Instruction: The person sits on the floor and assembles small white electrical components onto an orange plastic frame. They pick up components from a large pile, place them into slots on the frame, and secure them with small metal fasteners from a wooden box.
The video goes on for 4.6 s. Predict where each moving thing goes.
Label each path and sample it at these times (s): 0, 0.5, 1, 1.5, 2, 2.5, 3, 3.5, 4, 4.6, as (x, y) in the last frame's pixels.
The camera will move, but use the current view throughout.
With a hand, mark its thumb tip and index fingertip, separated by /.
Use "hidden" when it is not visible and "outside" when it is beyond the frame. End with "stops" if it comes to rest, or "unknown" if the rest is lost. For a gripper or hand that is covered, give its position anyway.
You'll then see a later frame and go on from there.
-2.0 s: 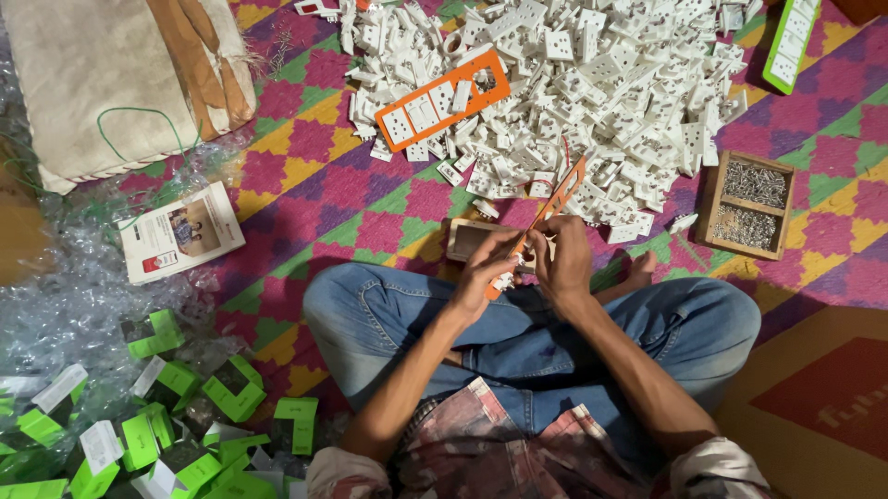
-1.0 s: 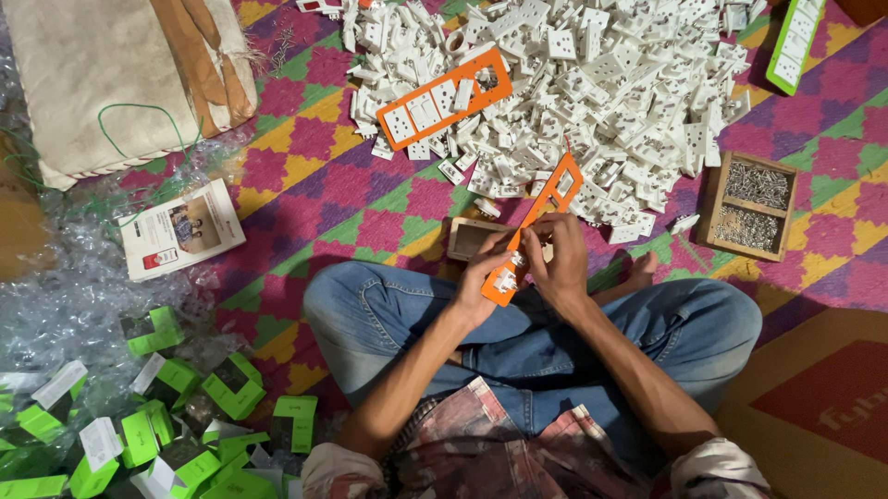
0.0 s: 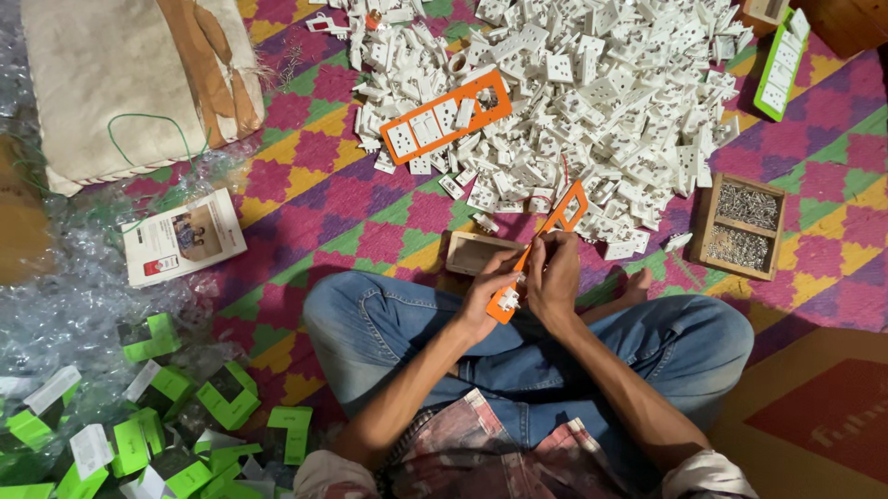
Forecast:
orange plastic switchboard frame: (536, 245) (535, 247) (536, 245) (535, 245) (539, 247) (520, 238) (518, 238) (515, 222) stops
left hand: (512, 275)/(519, 254) (513, 275)/(520, 254) (513, 275)/(519, 254) (513, 276)/(520, 253) (516, 277)/(522, 254) (501, 267)/(505, 245) stops
right hand: (538, 240)/(549, 240) (537, 240)/(547, 237) (539, 242)/(549, 238) (537, 244)/(550, 239) (541, 245)/(552, 238) (519, 255)/(525, 241) (514, 260)/(520, 240) (517, 261)/(520, 236) (520, 261)/(526, 235) (526, 259)/(523, 238)

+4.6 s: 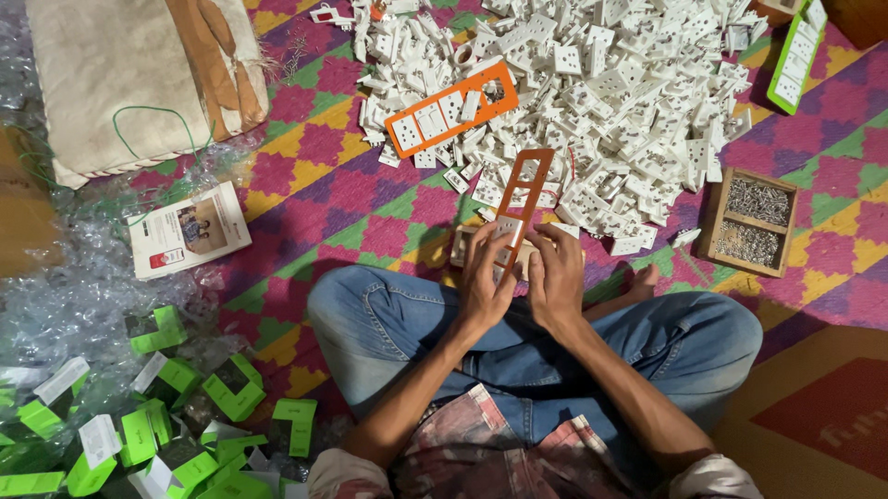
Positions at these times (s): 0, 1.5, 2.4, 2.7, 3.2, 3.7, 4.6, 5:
orange plastic switchboard frame: (516, 218) (504, 213) (511, 212) (507, 212) (508, 217) (510, 212) (518, 221) (537, 229)
left hand: (520, 263)/(511, 233) (509, 258)/(501, 228) (513, 261)/(506, 227) (511, 258)/(502, 228) (507, 271)/(505, 232) (504, 261)/(498, 231) (527, 277)/(518, 237) (525, 280)/(502, 231)
right hand: (532, 253)/(530, 232) (506, 262)/(513, 227) (521, 256)/(523, 219) (512, 264)/(518, 223) (508, 265)/(516, 226) (532, 265)/(526, 222) (522, 271)/(527, 224) (553, 237)/(539, 236)

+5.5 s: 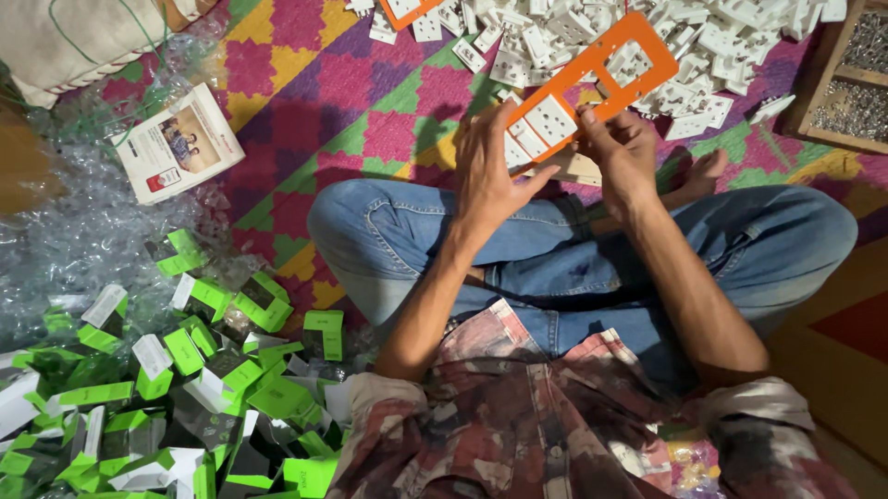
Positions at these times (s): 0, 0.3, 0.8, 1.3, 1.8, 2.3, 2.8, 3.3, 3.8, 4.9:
orange plastic switchboard frame: (569, 112) (548, 119) (521, 139) (510, 118) (500, 117) (465, 104) (469, 111) (478, 114) (498, 121) (508, 130)
small white switch module: hidden hidden hidden hidden hidden hidden hidden hidden (636, 80) (532, 124)
left hand: (552, 168)/(508, 102) (529, 157)/(495, 97) (529, 160)/(501, 103) (531, 151)/(485, 92) (516, 137)/(476, 93) (499, 123)/(435, 85) (499, 130)/(439, 90) (496, 140)/(442, 89) (513, 144)/(468, 94) (512, 158)/(486, 99)
right hand: (591, 114)/(580, 116) (572, 127)/(565, 125) (603, 101)/(582, 115) (766, 42)/(746, 45) (638, 72)/(652, 61) (629, 86)/(638, 74) (544, 65)/(554, 43) (541, 63)/(553, 40) (627, 96)/(644, 71) (543, 140)/(553, 134)

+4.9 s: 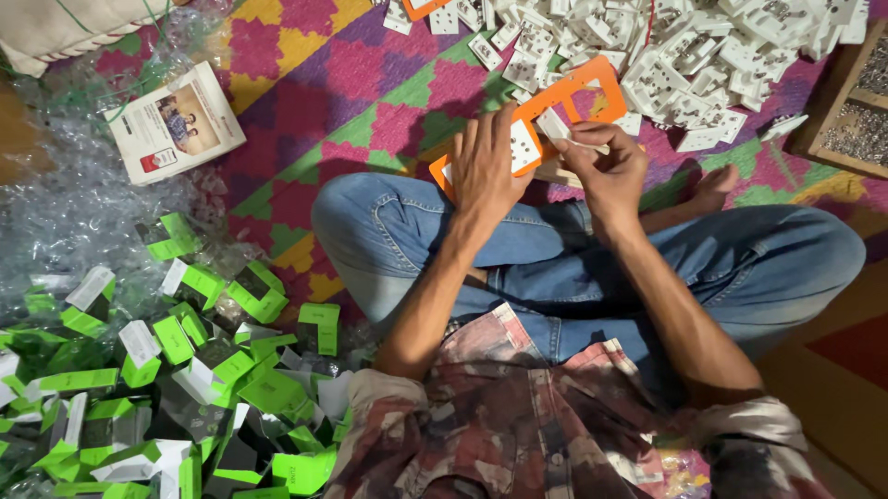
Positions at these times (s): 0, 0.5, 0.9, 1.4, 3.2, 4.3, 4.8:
left hand: (530, 161)/(509, 100) (525, 167)/(512, 102) (529, 161)/(514, 104) (526, 171)/(520, 105) (563, 156)/(551, 99) (548, 162)/(526, 115) (549, 163)/(532, 114)

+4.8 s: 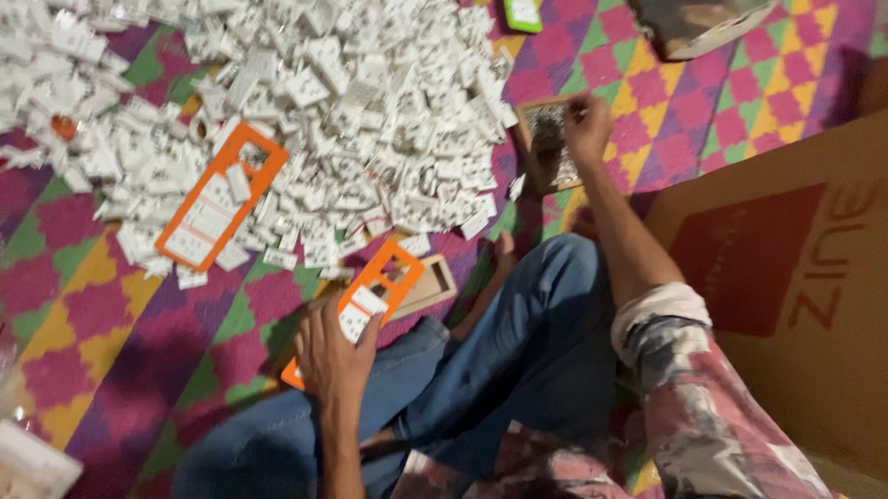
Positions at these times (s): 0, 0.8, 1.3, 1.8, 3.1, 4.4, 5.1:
right hand: (569, 111)/(572, 101) (387, 266)/(385, 258) (378, 286)/(375, 279) (371, 293)/(369, 286) (399, 301)/(391, 307) (417, 296)/(418, 275) (399, 292)/(390, 287)

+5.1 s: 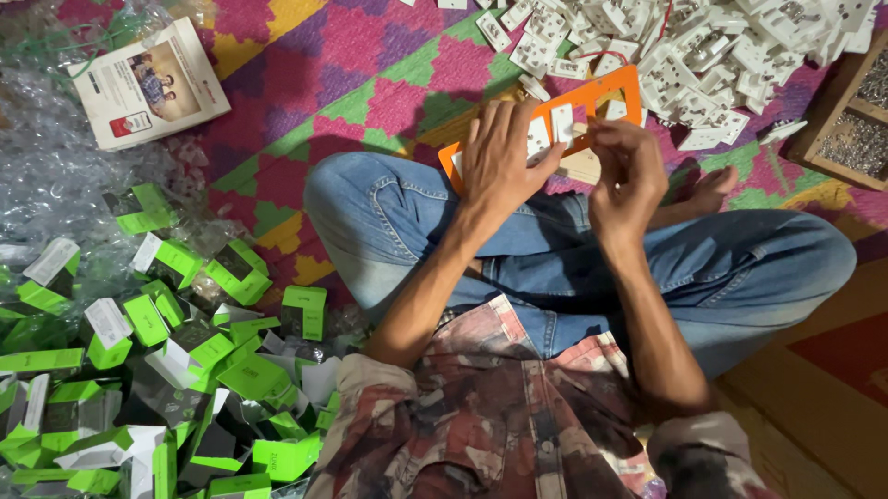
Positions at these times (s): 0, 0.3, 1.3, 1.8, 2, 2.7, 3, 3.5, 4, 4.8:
orange plastic switchboard frame: (541, 133) (539, 136) (541, 124) (540, 118) (547, 112) (547, 128) stops
small white switch module: (562, 125) (559, 129) (564, 117) (566, 111) (571, 103) (566, 120) (567, 123) (567, 124) (565, 124) hidden
left hand: (559, 145)/(533, 99) (556, 152)/(535, 101) (563, 142)/(536, 92) (566, 131)/(536, 80) (572, 126)/(544, 73) (566, 143)/(543, 92) stops
right hand: (604, 149)/(608, 137) (589, 147)/(596, 128) (652, 131)/(657, 107) (659, 113)/(658, 110) (653, 110)/(659, 104) (613, 139)/(610, 128) (597, 135)/(595, 125) (585, 117)/(582, 107) (582, 125)/(570, 106) (584, 128)/(576, 110)

